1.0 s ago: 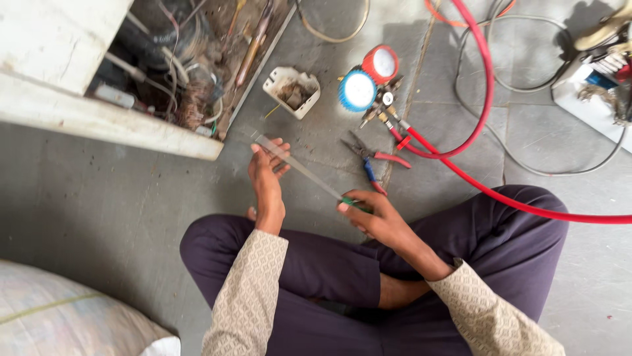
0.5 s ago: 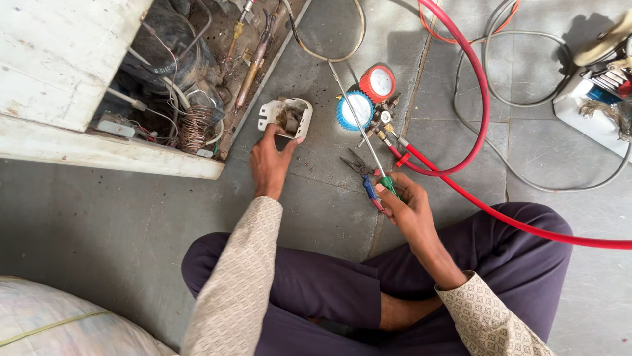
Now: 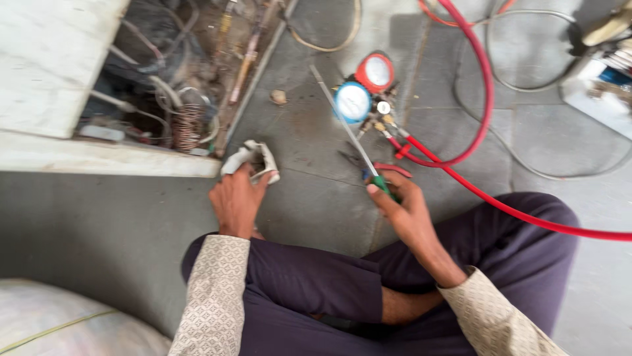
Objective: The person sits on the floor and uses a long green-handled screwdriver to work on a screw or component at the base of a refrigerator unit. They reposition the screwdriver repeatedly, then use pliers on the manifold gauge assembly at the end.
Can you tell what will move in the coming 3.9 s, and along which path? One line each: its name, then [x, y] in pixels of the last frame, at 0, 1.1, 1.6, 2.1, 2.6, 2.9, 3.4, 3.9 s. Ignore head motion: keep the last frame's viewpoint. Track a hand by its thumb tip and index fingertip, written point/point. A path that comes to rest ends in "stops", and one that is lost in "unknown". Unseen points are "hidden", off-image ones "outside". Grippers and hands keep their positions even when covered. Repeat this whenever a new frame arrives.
long green-handled screwdriver: [357, 146] [301, 186] stops
left hand: [273, 172]/[250, 172] [312, 176]/[301, 181] [344, 99]/[341, 93] [332, 98]/[341, 104] [327, 100]/[337, 111] [329, 102]/[339, 109] [328, 98]/[340, 90] [337, 101]/[341, 87]
right hand: [370, 189]/[368, 183] [372, 201]/[380, 170] [369, 201]/[367, 193] [361, 190]/[368, 178] [357, 188]/[358, 187] [356, 180]/[355, 180] [353, 180]/[366, 183] [359, 187]/[375, 183]

